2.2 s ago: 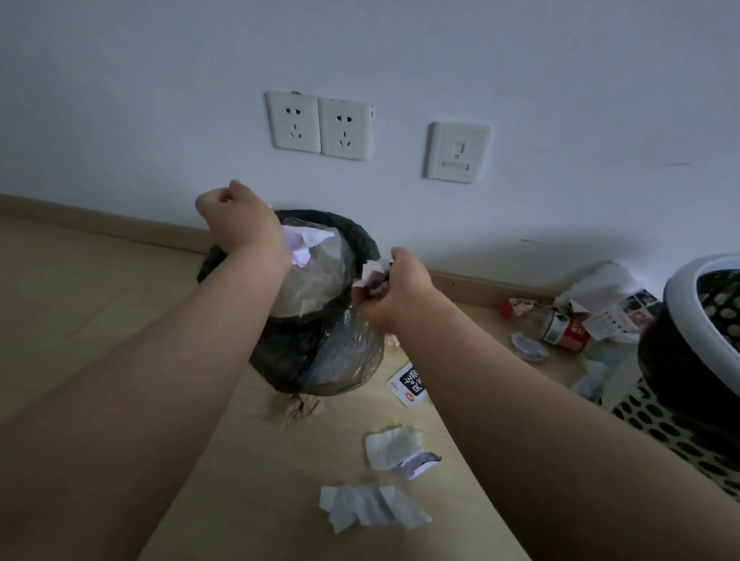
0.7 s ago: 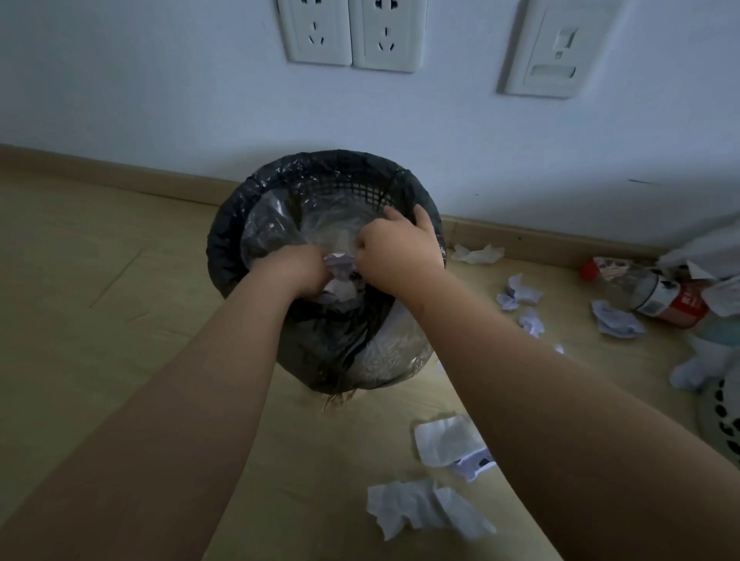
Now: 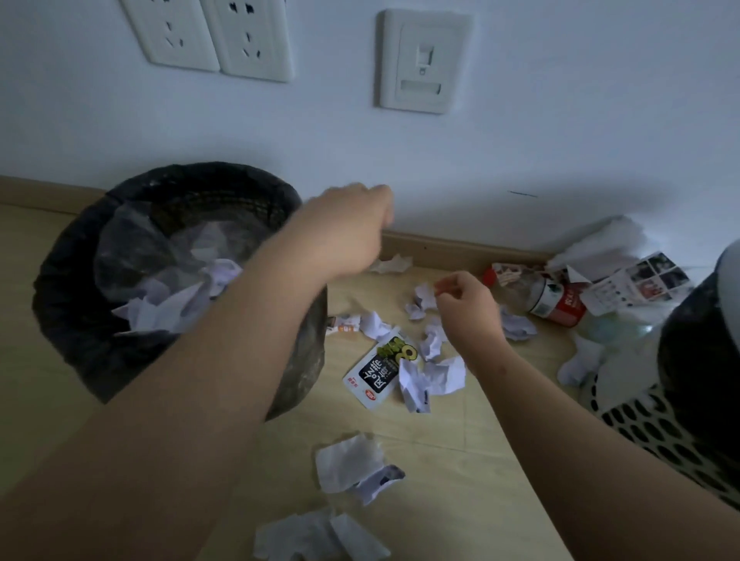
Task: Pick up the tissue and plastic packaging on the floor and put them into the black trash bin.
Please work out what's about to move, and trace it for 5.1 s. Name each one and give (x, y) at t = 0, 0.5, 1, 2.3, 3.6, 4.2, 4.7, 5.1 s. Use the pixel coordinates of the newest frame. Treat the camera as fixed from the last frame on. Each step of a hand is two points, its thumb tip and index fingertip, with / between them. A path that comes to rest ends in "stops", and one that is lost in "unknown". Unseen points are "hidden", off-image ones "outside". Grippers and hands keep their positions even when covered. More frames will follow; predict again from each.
crumpled white paper: (373, 325) (373, 325) (373, 325) hidden hidden (196, 173) hidden hidden
crumpled white paper: (446, 375) (446, 375) (450, 403) hidden (449, 368) (303, 251) hidden hidden
left hand: (352, 226)/(381, 214) (415, 414)/(424, 370) (406, 395)/(403, 405) (386, 326)/(395, 317) (396, 324)/(389, 329) (201, 160)/(205, 162) (182, 230)/(184, 227) (189, 273)/(194, 279)
right hand: (445, 293)/(432, 282) (465, 378)/(452, 335) (446, 436)/(456, 413) (472, 339)/(460, 319) (459, 347)/(457, 342) (328, 203)/(324, 202) (216, 218)/(218, 201) (194, 280)/(209, 250)

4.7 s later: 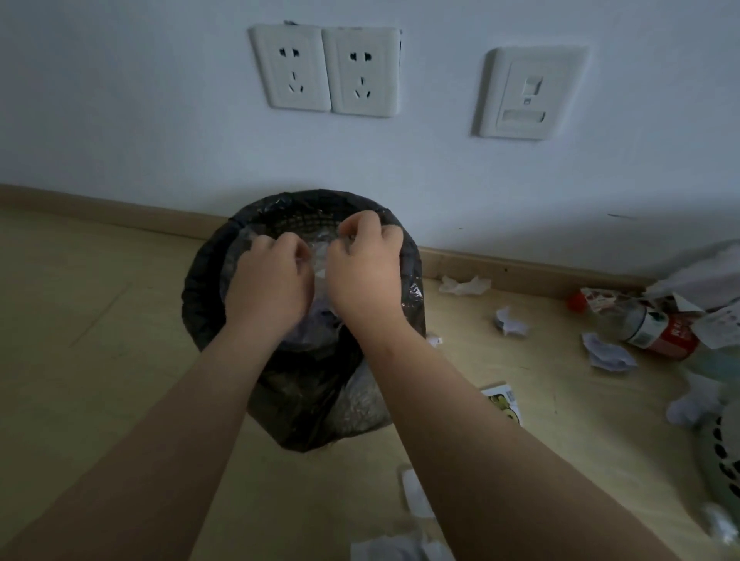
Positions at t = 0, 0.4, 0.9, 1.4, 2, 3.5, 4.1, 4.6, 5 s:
crumpled white paper: (693, 400) (693, 400) (693, 400) (693, 400) (693, 400) (693, 400) (658, 395) (588, 402) (569, 395)
left hand: (303, 251)/(301, 249) (296, 290)/(296, 296) (310, 322)/(313, 318) (307, 267)/(306, 264) (589, 298)/(589, 288) (540, 434)/(548, 403) (537, 449)/(523, 379) (543, 446)/(528, 370) (539, 445)/(526, 369)
right hand: (339, 241)/(338, 226) (308, 296)/(316, 269) (311, 348)/(310, 331) (325, 270)/(321, 254) (560, 330)/(546, 328) (652, 424)/(642, 414) (639, 428)/(629, 416) (616, 443)/(600, 432) (571, 419)/(568, 403)

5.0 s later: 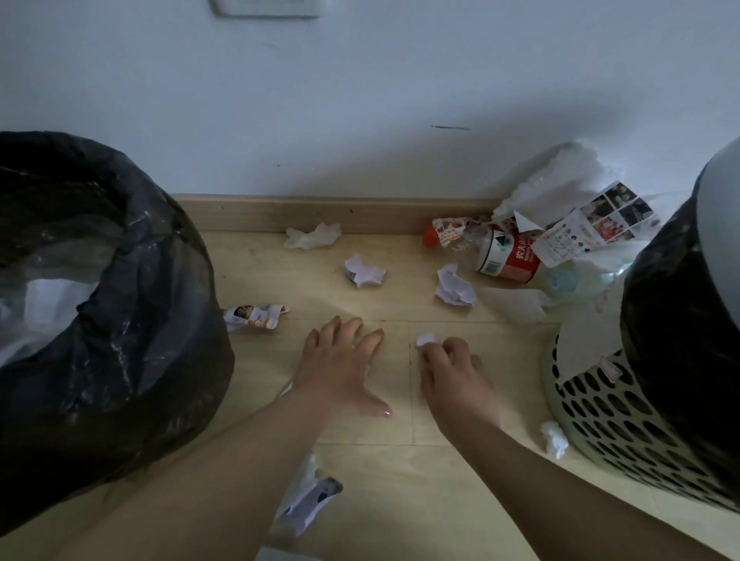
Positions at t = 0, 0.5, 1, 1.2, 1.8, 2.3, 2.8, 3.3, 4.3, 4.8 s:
square white tissue: (301, 484) (301, 484) (301, 484) (301, 484) (301, 484) (301, 484) hidden hidden outside outside
paper scrap with dark print: (312, 503) (312, 503) (312, 503) (312, 503) (312, 503) (312, 503) (315, 527) (323, 490) outside outside
crumpled white paper: (454, 287) (452, 283) (430, 323) (426, 327) (401, 350) (420, 422) (416, 429) (413, 448) (83, 246) outside
crumpled white paper: (364, 272) (364, 272) (364, 272) (372, 283) (371, 331) (352, 382) (335, 502) (324, 494) outside hidden
thin white tissue: (515, 303) (515, 303) (515, 303) (515, 303) (503, 518) hidden hidden hidden hidden hidden
left hand: (393, 406)/(382, 322) (392, 407)/(382, 324) (380, 315)/(376, 263) (383, 308)/(374, 260) (350, 326)/(357, 319) (331, 380)/(344, 373) (319, 517)/(341, 484) (316, 502)/(314, 493) outside outside
right hand: (426, 369)/(426, 350) (463, 293)/(461, 258) (440, 339)/(432, 309) (433, 343)/(422, 321) (419, 370)/(397, 334) (423, 411)/(423, 413) (426, 413)/(418, 421) (423, 429)/(415, 439) (121, 259)/(92, 273) outside

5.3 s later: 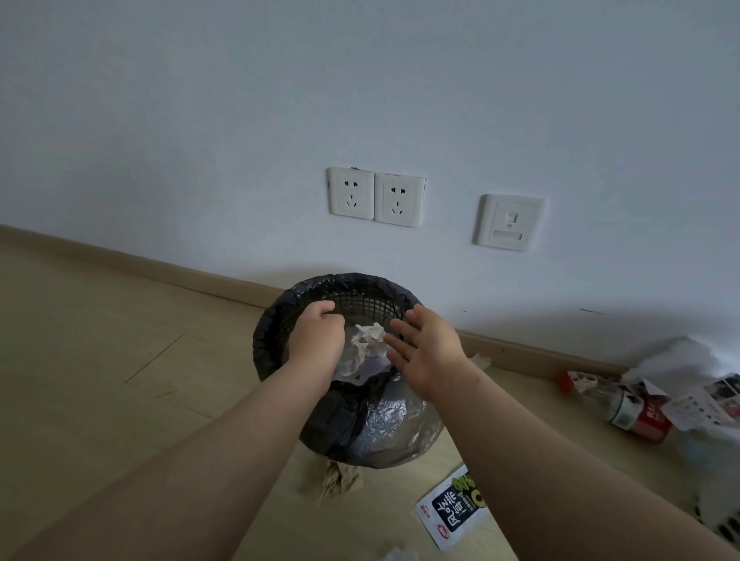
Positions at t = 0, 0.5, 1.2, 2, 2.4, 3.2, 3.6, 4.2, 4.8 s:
large white tissue: outside outside outside outside outside outside (591, 547) outside outside
crumpled white tissue: outside outside outside outside outside (620, 524) (643, 520) (663, 546) outside
left hand: (333, 312)/(331, 295) (446, 344)/(461, 343) outside outside outside (544, 538)/(545, 519) (542, 530)/(552, 516) outside outside
right hand: (410, 309)/(398, 314) (486, 375)/(476, 374) outside/(523, 553) outside outside (580, 548)/(572, 527) (625, 520)/(617, 513) (645, 545)/(632, 544) outside/(633, 560)

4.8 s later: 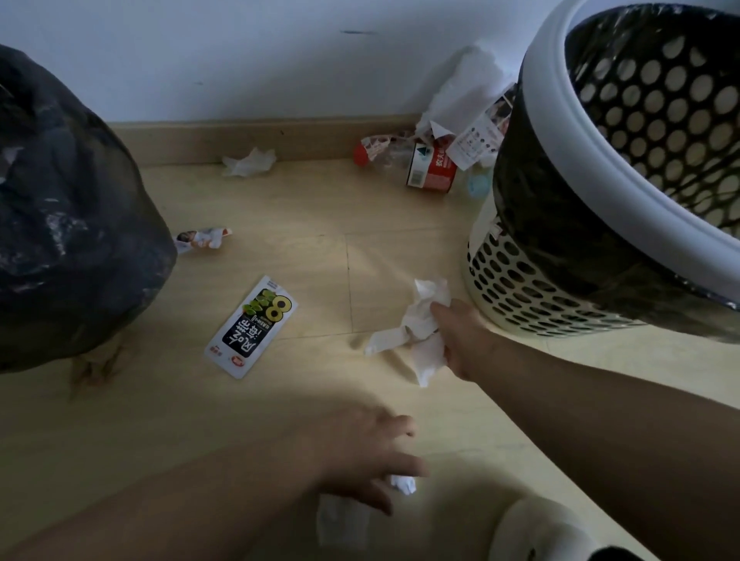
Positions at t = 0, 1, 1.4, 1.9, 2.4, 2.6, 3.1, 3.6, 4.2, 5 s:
large white tissue: (414, 332) (402, 339) (398, 332) (360, 267) (304, 242) (237, 162) outside outside outside outside
small white paper ball: (402, 482) (363, 421) (348, 398) (345, 332) hidden hidden hidden hidden hidden hidden
crumpled white tissue: (427, 318) (410, 327) (402, 315) (377, 253) (302, 221) (237, 145) outside outside hidden hidden
torn white tissue piece: (343, 520) (355, 517) (349, 398) (347, 329) (293, 262) hidden hidden hidden hidden hidden
left hand: (384, 511)/(413, 469) (302, 540)/(339, 519) (346, 385)/(348, 382) (342, 291)/(355, 287) (305, 258)/(306, 241) (243, 179)/(241, 153) outside outside outside (123, 332)/(133, 322)
right hand: (428, 304)/(422, 305) (411, 319)/(405, 314) (403, 319)/(396, 315) (369, 270)/(362, 263) (310, 249)/(300, 243) (258, 190)/(252, 177) outside outside (103, 199)/(109, 157) (264, 336)/(268, 279)

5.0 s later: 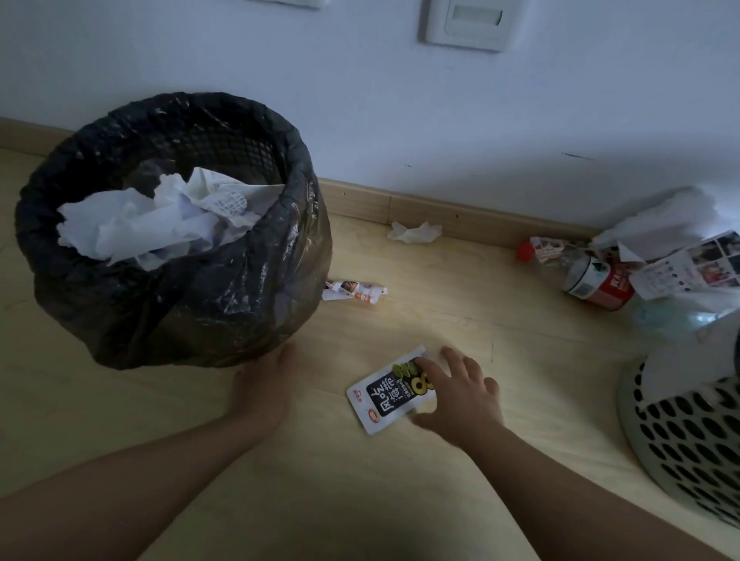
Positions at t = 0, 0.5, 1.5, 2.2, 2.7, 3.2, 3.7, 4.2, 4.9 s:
crumpled brown tissue: hidden hidden hidden hidden (342, 292) (147, 257) (144, 268) (137, 168) (138, 196)
orange and white wrapper: (354, 291) (350, 292) (365, 304) (359, 324) (372, 205) (132, 117) hidden hidden (162, 183)
small white tissue: (414, 232) (414, 232) (407, 231) (433, 352) (408, 224) (195, 150) (192, 188) hidden hidden
left hand: (282, 360)/(286, 350) (369, 319)/(373, 285) (385, 296)/(372, 286) (383, 322)/(368, 325) (370, 182)/(364, 192) (98, 83)/(91, 115) (188, 210)/(173, 190) (195, 200)/(201, 182) (410, 403)/(397, 351)
right hand: (404, 407)/(415, 349) (430, 379)/(450, 328) (424, 255)/(405, 225) (445, 358)/(444, 367) (406, 238)/(407, 240) (199, 176)/(196, 163) (242, 199)/(246, 155) (292, 209)/(283, 182) (466, 355)/(465, 331)

